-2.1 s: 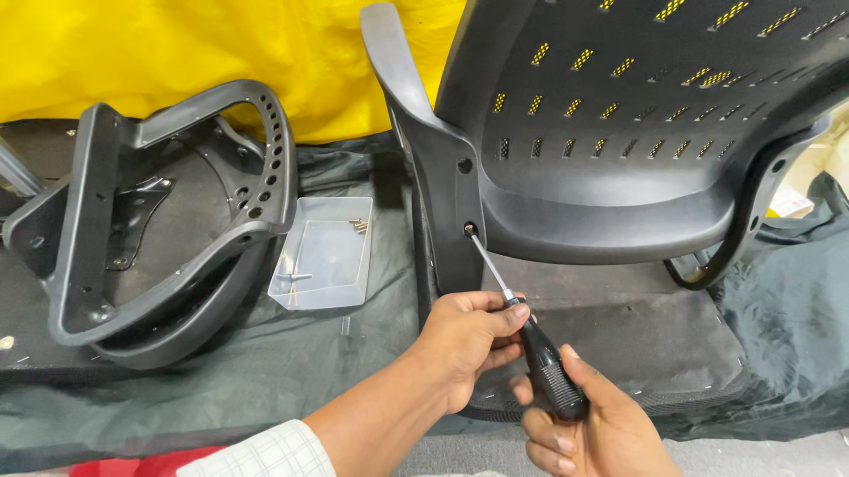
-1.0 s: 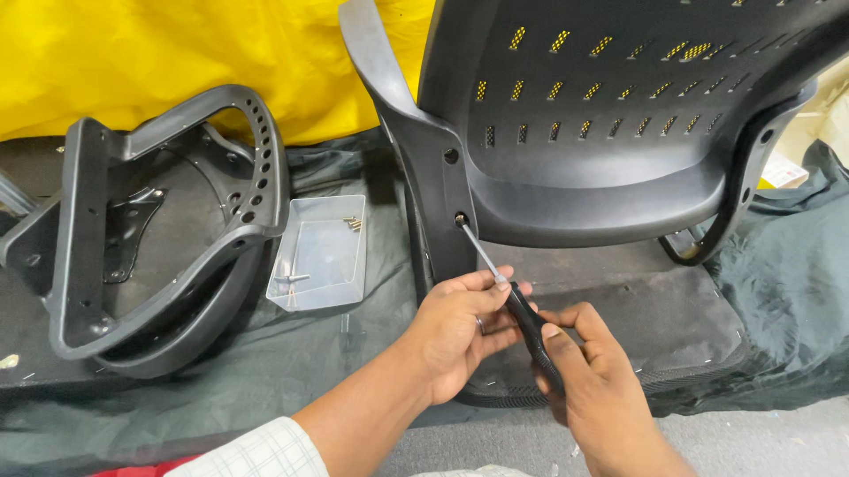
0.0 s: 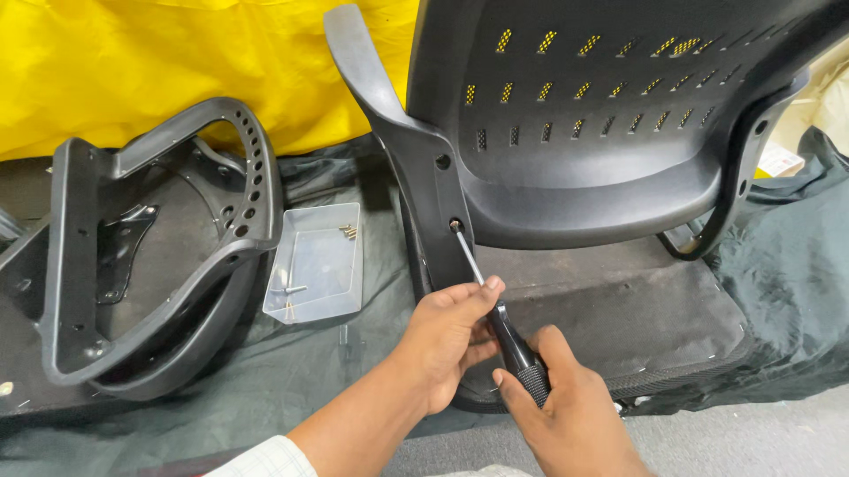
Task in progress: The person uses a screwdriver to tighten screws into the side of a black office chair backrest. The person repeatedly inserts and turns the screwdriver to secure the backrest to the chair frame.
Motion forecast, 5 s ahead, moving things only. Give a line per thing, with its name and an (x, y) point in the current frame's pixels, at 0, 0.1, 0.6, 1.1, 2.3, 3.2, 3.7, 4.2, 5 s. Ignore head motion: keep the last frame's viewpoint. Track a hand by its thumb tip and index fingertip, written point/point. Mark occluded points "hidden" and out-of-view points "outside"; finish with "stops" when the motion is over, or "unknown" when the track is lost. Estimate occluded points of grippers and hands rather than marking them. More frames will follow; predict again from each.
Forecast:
black-handled screwdriver: (499, 318) (496, 318) (506, 322) (518, 314) (498, 323) (500, 325) (497, 321) (494, 318) (498, 313)
left hand: (496, 283)/(503, 299) (497, 287)/(495, 302) (490, 293)/(507, 287) (503, 294)/(513, 303) (503, 297)/(507, 293) (505, 300)/(506, 306) (481, 304)/(499, 287) (504, 308)/(496, 298) (508, 305)/(504, 307)
right hand: (503, 382)/(531, 368) (494, 378)/(526, 358) (526, 350)/(512, 358) (560, 336)/(523, 333) (489, 363)/(514, 362) (488, 370)/(515, 359) (536, 355)/(508, 383) (493, 365)/(512, 365) (493, 360)/(511, 342)

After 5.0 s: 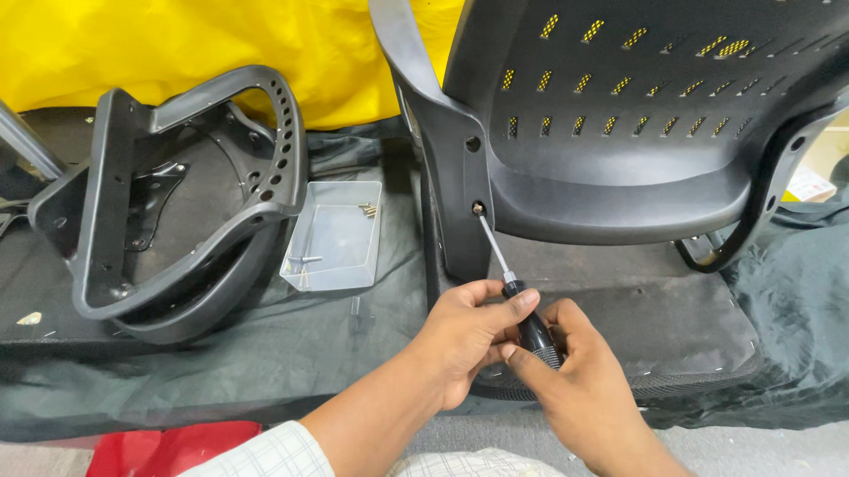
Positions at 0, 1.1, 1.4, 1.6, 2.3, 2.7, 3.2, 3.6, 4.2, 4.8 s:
black-handled screwdriver: (520, 302) (526, 305) (526, 312) (529, 314) (534, 314) (525, 311) (524, 310) (526, 306) stops
left hand: (532, 294)/(526, 298) (547, 300)/(536, 305) (526, 296)/(526, 290) (524, 296)/(533, 285) (530, 295)/(528, 287) (512, 272)/(523, 276) (506, 263)/(503, 260) (491, 259)/(494, 250) (465, 237)/(473, 218) (467, 230)/(479, 212)
right hand: (509, 347)/(529, 332) (524, 345)/(545, 323) (569, 339)/(541, 327) (554, 337)/(550, 327) (586, 342)/(547, 338) (532, 366)/(553, 349) (575, 330)/(519, 341) (536, 342)/(542, 317) (544, 340)/(536, 325) (564, 340)/(559, 332)

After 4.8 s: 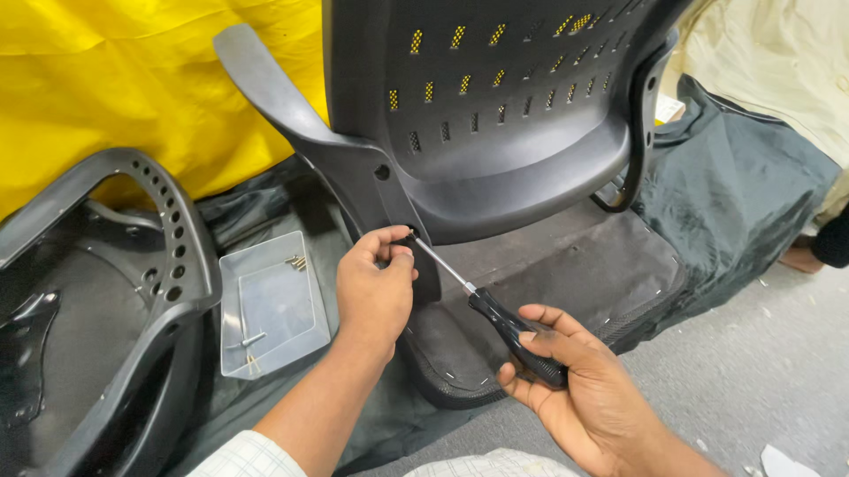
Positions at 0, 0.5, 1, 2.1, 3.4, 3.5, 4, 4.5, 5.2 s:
left hand: (405, 256)/(409, 232) (404, 265)/(401, 236) (403, 270)/(400, 234) (415, 273)/(402, 234) (413, 278)/(404, 236) (412, 277)/(403, 237) (405, 276)/(400, 243) (385, 205)/(379, 204) (382, 207)/(383, 209)
right hand: (534, 328)/(526, 320) (536, 317)/(537, 305) (535, 316)/(534, 308) (549, 309)/(540, 296) (530, 320)/(497, 343) (521, 336)/(498, 344) (528, 333)/(513, 337) (545, 332)/(501, 333) (532, 328)/(508, 339)

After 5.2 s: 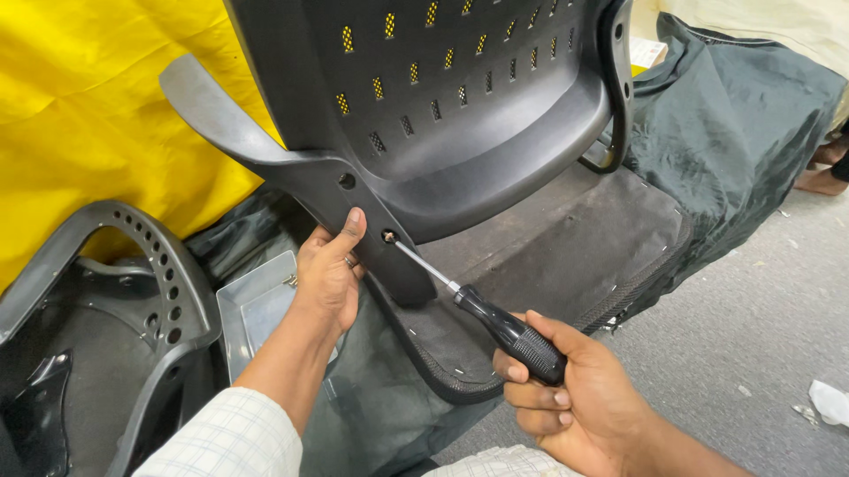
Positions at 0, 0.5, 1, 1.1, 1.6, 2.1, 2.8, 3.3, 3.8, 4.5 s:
black-handled screwdriver: (474, 303) (469, 308) (462, 313) (459, 313) (469, 310) (470, 310) (503, 284) (456, 262) (484, 309) (479, 330)
left hand: (357, 212)/(361, 212) (358, 211)/(360, 211) (358, 210)/(361, 211) (358, 210)/(361, 213) (358, 209)/(361, 211) (363, 210)/(364, 212) (383, 242)/(379, 231) (390, 238)/(383, 240) (390, 242)/(327, 230) (372, 223)/(376, 223)
right hand: (529, 313)/(505, 329) (520, 311)/(493, 326) (545, 317)/(492, 319) (525, 314)/(469, 335) (542, 318)/(497, 320) (536, 323)/(493, 328) (517, 329)/(494, 312) (469, 306)/(455, 289) (499, 347)/(485, 337) (506, 376)/(498, 348)

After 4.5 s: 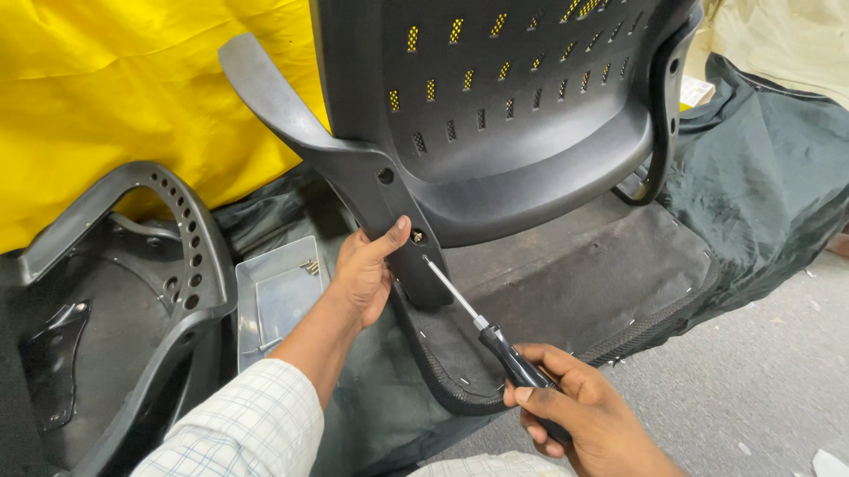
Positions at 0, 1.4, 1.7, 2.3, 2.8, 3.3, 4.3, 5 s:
black-handled screwdriver: (495, 342) (487, 320) (484, 320) (485, 321) (483, 323) (480, 321) (486, 336) (494, 331)
left hand: (404, 221)/(407, 221) (407, 219)/(405, 217) (407, 219)/(404, 216) (409, 219)/(406, 218) (407, 218)/(406, 217) (407, 219)/(406, 217) (422, 234)/(409, 226) (417, 235)/(414, 234)
right hand: (517, 391)/(511, 363) (536, 345)/(495, 341) (555, 343)/(522, 342) (529, 341)/(504, 350) (532, 344)/(516, 347) (524, 361)/(517, 352) (509, 371)/(494, 352) (519, 364)/(501, 352)

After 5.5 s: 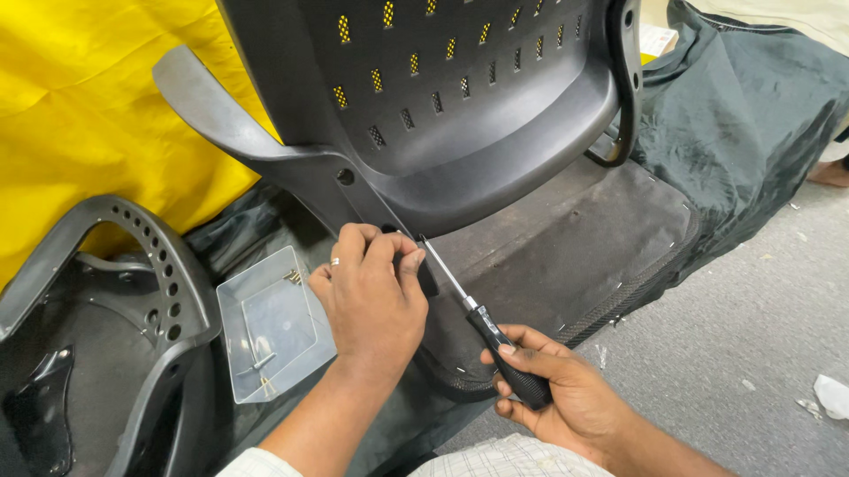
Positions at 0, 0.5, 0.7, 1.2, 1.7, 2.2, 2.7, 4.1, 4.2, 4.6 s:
black-handled screwdriver: (480, 319) (425, 322) (368, 335) (348, 347) (486, 331) (704, 236) (711, 242) (684, 145) (687, 143) (708, 139)
small brass screw: hidden (379, 299) (357, 316) (313, 286) (313, 286) (313, 286) (313, 286) hidden hidden hidden
left hand: (418, 254)/(412, 252) (363, 330)/(359, 328) (329, 350)/(328, 342) (296, 340)/(293, 329) (406, 284)/(402, 274) (634, 218)/(630, 210) (665, 201)/(660, 197) (629, 98)/(610, 110) (637, 97)/(607, 107) (636, 98)/(611, 109)
right hand: (508, 346)/(490, 338) (433, 371)/(424, 344) (372, 380)/(369, 360) (348, 384)/(351, 371) (484, 370)/(482, 356) (710, 265)/(697, 262) (722, 262)/(703, 262) (704, 168)/(694, 173) (709, 159)/(691, 168) (723, 140)/(707, 163)

